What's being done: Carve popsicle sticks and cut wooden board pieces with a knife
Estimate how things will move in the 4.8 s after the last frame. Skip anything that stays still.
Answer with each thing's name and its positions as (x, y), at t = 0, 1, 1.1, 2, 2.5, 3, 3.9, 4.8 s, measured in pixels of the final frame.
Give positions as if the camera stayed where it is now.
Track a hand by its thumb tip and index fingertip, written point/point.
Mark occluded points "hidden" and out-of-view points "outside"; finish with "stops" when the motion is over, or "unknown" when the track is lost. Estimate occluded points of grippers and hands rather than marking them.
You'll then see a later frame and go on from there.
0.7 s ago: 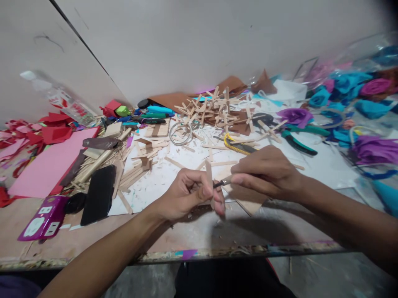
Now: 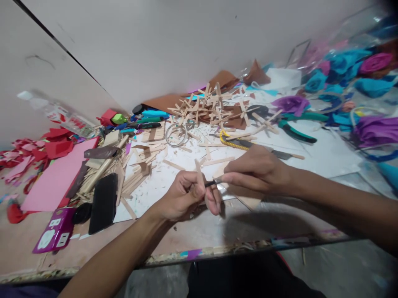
carving knife with olive-brown handle: (220, 180) (228, 168) (229, 167) (231, 140) (223, 147) (221, 166) stops
wooden popsicle stick: (200, 176) (209, 182) (208, 176) (210, 163) (203, 163) (196, 160) (199, 161) (199, 160)
left hand: (205, 183)/(210, 202) (211, 188)/(212, 198) (209, 182)/(209, 192) (213, 171)/(210, 173) (212, 167)/(205, 170) (206, 164)/(200, 168) (207, 165)/(200, 169) (209, 166)/(200, 170)
right hand: (224, 178)/(236, 183) (223, 170)/(234, 176) (224, 166)/(234, 172) (222, 148)/(229, 152) (224, 150)/(224, 157) (221, 163)/(228, 172) (223, 164)/(231, 176) (224, 165)/(241, 179)

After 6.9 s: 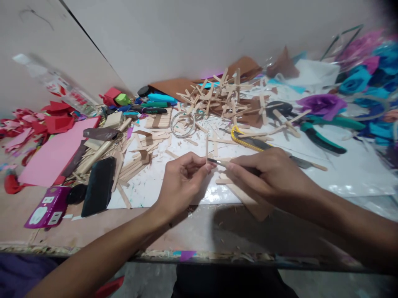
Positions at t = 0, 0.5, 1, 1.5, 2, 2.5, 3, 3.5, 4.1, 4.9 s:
carving knife with olive-brown handle: (231, 166) (238, 162) (238, 160) (235, 163) (228, 165) (229, 164) (230, 163) (237, 163) (235, 168) (232, 163)
wooden popsicle stick: (207, 156) (211, 152) (211, 151) (206, 150) (217, 159) (215, 161) (206, 149) (210, 155) (212, 157) (209, 151)
left hand: (216, 166)/(212, 167) (219, 165)/(217, 163) (217, 164)/(217, 164) (212, 163)/(212, 163) (221, 183)/(219, 175) (218, 181)/(218, 181) (210, 158)/(211, 160) (214, 162)/(210, 166) (214, 166)/(214, 169) (219, 162)/(215, 161)
right hand: (229, 167)/(242, 185) (234, 164)/(242, 179) (234, 165)/(244, 182) (234, 162)/(241, 181) (228, 167)/(217, 170) (231, 167)/(220, 168) (233, 172)/(222, 162) (245, 166)/(231, 165) (240, 169)/(225, 171) (235, 165)/(225, 168)

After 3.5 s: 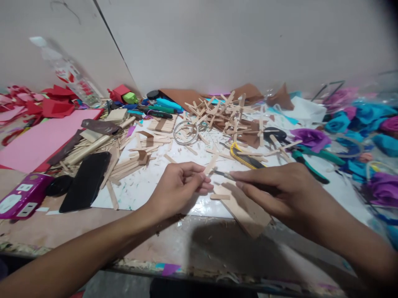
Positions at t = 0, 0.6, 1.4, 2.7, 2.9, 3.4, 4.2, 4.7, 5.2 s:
carving knife with olive-brown handle: (235, 178) (233, 182) (231, 177) (233, 175) (230, 177) (231, 177) (232, 178) (228, 182) (248, 161)
wooden popsicle stick: (210, 166) (212, 168) (210, 163) (210, 162) (209, 160) (209, 161) (210, 164) (212, 166) (200, 155)
left hand: (213, 173)/(208, 176) (213, 178)/(212, 180) (219, 175)/(214, 172) (217, 175)/(213, 176) (213, 175)/(212, 175) (213, 174)/(212, 175) (215, 177)/(212, 178) (199, 177)/(207, 172) (203, 162)/(195, 161)
right hand: (243, 182)/(229, 179) (238, 184)/(223, 183) (234, 180)/(223, 181) (238, 179)/(225, 183) (234, 182)/(222, 183) (233, 184)/(223, 186) (233, 183)/(225, 186) (231, 184)/(221, 189) (244, 163)/(240, 156)

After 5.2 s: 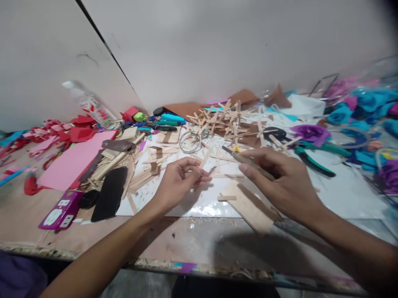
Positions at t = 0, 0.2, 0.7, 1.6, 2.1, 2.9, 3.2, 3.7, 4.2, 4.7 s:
carving knife with olive-brown handle: (248, 162) (244, 169) (243, 169) (242, 176) (232, 179) (228, 187) (226, 190) (237, 169) (245, 174) (247, 172)
wooden popsicle stick: (205, 161) (212, 168) (216, 173) (221, 180) (204, 163) (203, 165) (204, 164) (217, 176) (222, 180) (224, 185)
left hand: (208, 168)/(201, 167) (216, 174)/(208, 172) (218, 182)/(214, 183) (216, 187)/(219, 181) (211, 173)/(204, 170) (216, 179)/(205, 180) (215, 181)/(207, 182) (231, 191)/(218, 194) (224, 192)/(222, 190) (213, 194)/(221, 186)
right hand: (244, 165)/(240, 159) (238, 173)/(233, 166) (237, 174)/(233, 168) (232, 182)/(230, 184) (234, 183)/(226, 182) (230, 191)/(221, 188) (229, 196)/(218, 189) (239, 178)/(235, 168) (236, 178)/(234, 165) (233, 180)/(235, 183)

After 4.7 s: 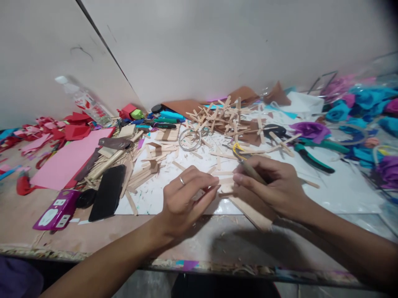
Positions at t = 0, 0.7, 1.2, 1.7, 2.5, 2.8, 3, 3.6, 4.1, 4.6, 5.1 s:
carving knife with olive-brown handle: (249, 169) (242, 179) (247, 166) (241, 177) (267, 144) (281, 148) (285, 144) (271, 164) (269, 169) (263, 167) (268, 179)
wooden popsicle stick: (225, 181) (214, 181) (217, 182) (224, 190) (240, 196) (238, 197) (238, 196) (238, 196) (238, 197) (238, 198) (245, 204)
left hand: (214, 191)/(223, 182) (224, 182)/(216, 176) (222, 181)/(213, 166) (229, 189)/(220, 169) (238, 233)/(247, 205) (237, 233)/(248, 205) (234, 232)/(247, 204) (237, 235)/(248, 206) (238, 236)/(249, 206) (240, 237)/(250, 207) (241, 237)/(249, 204)
right hand: (234, 176)/(237, 179) (231, 188)/(230, 189) (234, 174)/(235, 175) (238, 188)/(254, 192) (255, 149)/(255, 143) (257, 150)/(249, 161) (269, 145)/(260, 154) (280, 149)/(281, 183) (279, 146)/(278, 189) (265, 150)/(272, 184) (259, 160)/(272, 193)

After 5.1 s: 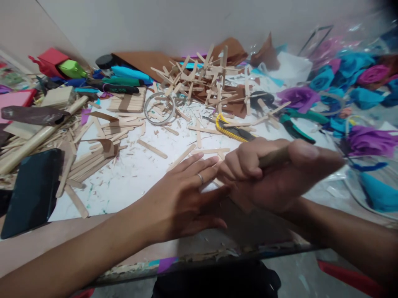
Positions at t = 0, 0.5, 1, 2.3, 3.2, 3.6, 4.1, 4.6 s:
carving knife with olive-brown handle: (274, 158) (276, 144) (284, 155) (287, 154) (281, 151) (271, 155) (265, 159) (272, 147)
wooden popsicle stick: (228, 188) (236, 195) (223, 181) (224, 184) (221, 180) (220, 181) (223, 185) (225, 183)
left hand: (224, 225)/(232, 187) (218, 220)/(232, 188) (219, 221)/(231, 191) (218, 214)/(232, 189) (220, 217)/(230, 189) (219, 217)/(231, 190) (219, 216)/(232, 190) (222, 217)/(235, 190)
right hand: (273, 125)/(269, 177) (340, 97)/(274, 171) (280, 122)/(295, 166) (280, 104)/(307, 172) (258, 116)/(287, 168) (245, 122)/(280, 168) (254, 137)/(279, 180) unknown

